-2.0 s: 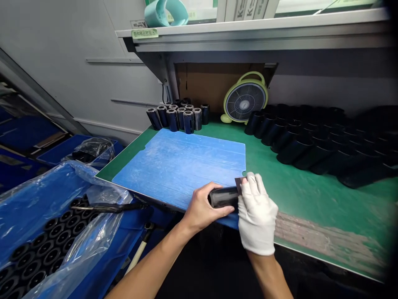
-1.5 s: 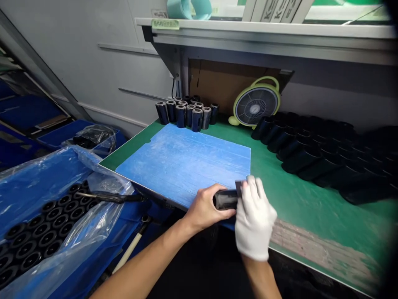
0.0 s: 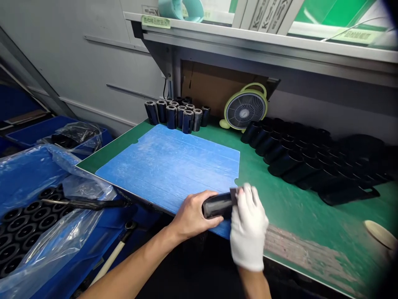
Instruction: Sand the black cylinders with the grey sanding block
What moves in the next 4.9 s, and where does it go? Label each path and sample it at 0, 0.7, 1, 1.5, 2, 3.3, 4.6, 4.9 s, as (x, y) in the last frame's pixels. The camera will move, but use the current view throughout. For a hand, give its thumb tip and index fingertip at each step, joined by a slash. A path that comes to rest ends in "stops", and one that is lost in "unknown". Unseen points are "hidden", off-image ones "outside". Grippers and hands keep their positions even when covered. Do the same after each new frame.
glossy black cylinder: (221, 205) (221, 205) (219, 203) (215, 195) (219, 196) (212, 200) (215, 191) (217, 194)
grey sanding block: (234, 196) (252, 167) (254, 193) (264, 197) (247, 206) (216, 194) (244, 204) (229, 192)
left hand: (221, 220)/(221, 197) (220, 220)/(219, 198) (220, 219)/(218, 197) (215, 207)/(212, 181) (218, 207)/(215, 184) (220, 208)/(226, 198) (222, 206)/(218, 188) (222, 206)/(219, 192)
right hand: (238, 210)/(239, 191) (252, 177)/(255, 163) (253, 206)/(260, 188) (263, 210)/(270, 189) (247, 218)/(256, 198) (220, 219)/(218, 198) (249, 219)/(254, 199) (234, 212)/(242, 190)

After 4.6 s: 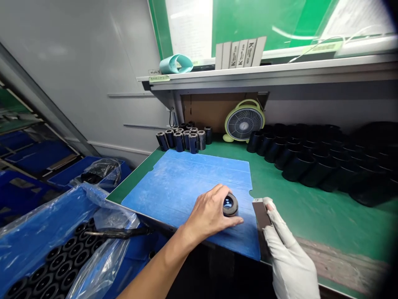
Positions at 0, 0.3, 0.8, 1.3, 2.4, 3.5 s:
glossy black cylinder: (229, 205) (232, 208) (231, 212) (227, 218) (232, 217) (226, 214)
grey sanding block: (261, 214) (242, 203) (239, 206) (241, 222) (230, 231) (277, 185)
left hand: (239, 219)/(232, 202) (240, 220)/(234, 206) (241, 227)/(237, 210) (236, 235)/(228, 209) (231, 227)/(229, 210) (229, 230)/(222, 207)
right hand: (269, 229)/(270, 208) (252, 223)/(254, 200) (246, 215)/(242, 192) (244, 235)/(245, 214) (231, 226)/(222, 209) (280, 187)/(280, 174)

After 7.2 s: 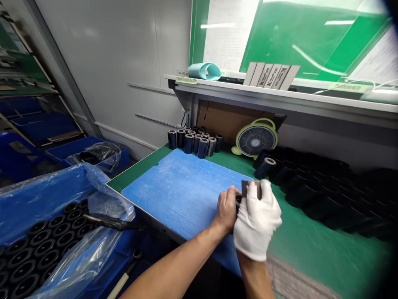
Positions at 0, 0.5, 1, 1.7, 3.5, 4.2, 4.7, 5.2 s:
glossy black cylinder: (239, 202) (236, 215) (229, 210) (221, 200) (224, 200) (239, 227) (242, 230) (228, 224)
grey sanding block: (248, 189) hidden hidden (235, 232) (224, 210) (242, 228) (257, 245) (231, 216)
left hand: (232, 188)/(246, 202) (230, 186)/(241, 200) (224, 184)/(233, 196) (215, 173)/(222, 185) (217, 175)/(225, 187) (237, 245)/(232, 212) (240, 248)/(241, 223) (236, 234)/(242, 225)

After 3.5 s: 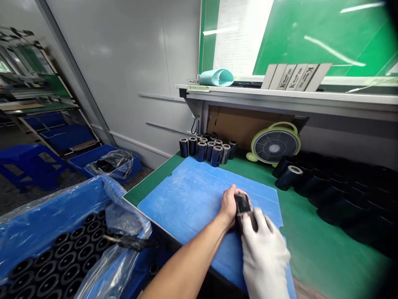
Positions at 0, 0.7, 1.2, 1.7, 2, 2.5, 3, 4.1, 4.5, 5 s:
glossy black cylinder: (243, 208) (264, 241) (267, 243) (250, 236) (254, 241) (269, 243) (260, 245) (260, 248) (263, 240) (246, 238)
grey sanding block: (246, 221) (269, 243) (290, 264) (254, 229) (257, 244) (335, 260) (269, 247) (265, 206) (301, 254) (252, 230)
left hand: (232, 180)/(242, 193) (264, 263)/(254, 223) (268, 266)/(265, 236) (261, 249)/(267, 238) (261, 250)/(267, 243) (274, 267)/(260, 233) (273, 260)/(267, 237) (270, 263)/(265, 238) (263, 262)/(257, 227) (258, 249)/(259, 238)

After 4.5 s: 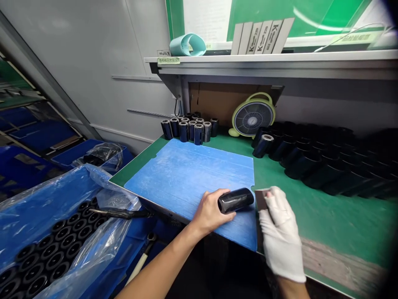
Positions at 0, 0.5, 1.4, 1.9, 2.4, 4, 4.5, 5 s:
glossy black cylinder: (236, 200) (222, 201) (222, 202) (235, 198) (227, 200) (237, 202) (232, 204) (235, 203)
grey sanding block: (262, 204) (225, 192) (222, 188) (266, 165) (231, 197) hidden (239, 190) (288, 182)
left hand: (235, 216)/(232, 191) (231, 207)/(233, 199) (229, 206)/(233, 201) (233, 213)/(230, 190) (236, 212)/(234, 194) (237, 219)/(234, 195) (238, 216)/(238, 196) (237, 219)/(234, 194)
right hand: (261, 215)/(267, 195) (232, 208)/(230, 191) (231, 206)/(227, 190) (265, 170)/(269, 154) (235, 202)/(231, 186) unknown

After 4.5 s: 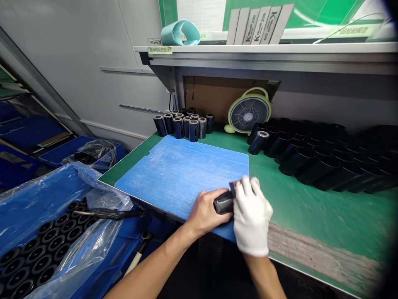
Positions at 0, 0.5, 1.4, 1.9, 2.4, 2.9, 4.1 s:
glossy black cylinder: (226, 203) (230, 202) (223, 205) (221, 205) (222, 203) (221, 205) (221, 197)
grey sanding block: (234, 189) (283, 180) (236, 208) (233, 203) (230, 166) (233, 201) (281, 204)
left hand: (232, 214)/(233, 194) (232, 218)/(229, 192) (225, 220)/(226, 194) (225, 219)/(226, 194) (224, 219)/(225, 194) (224, 219)/(226, 194) (219, 205)/(219, 185)
right hand: (239, 202)/(234, 188) (280, 182)/(286, 167) (243, 210)/(239, 194) (236, 202)/(231, 189) (239, 177)/(235, 169) (240, 206)/(238, 189) (283, 213)/(293, 199)

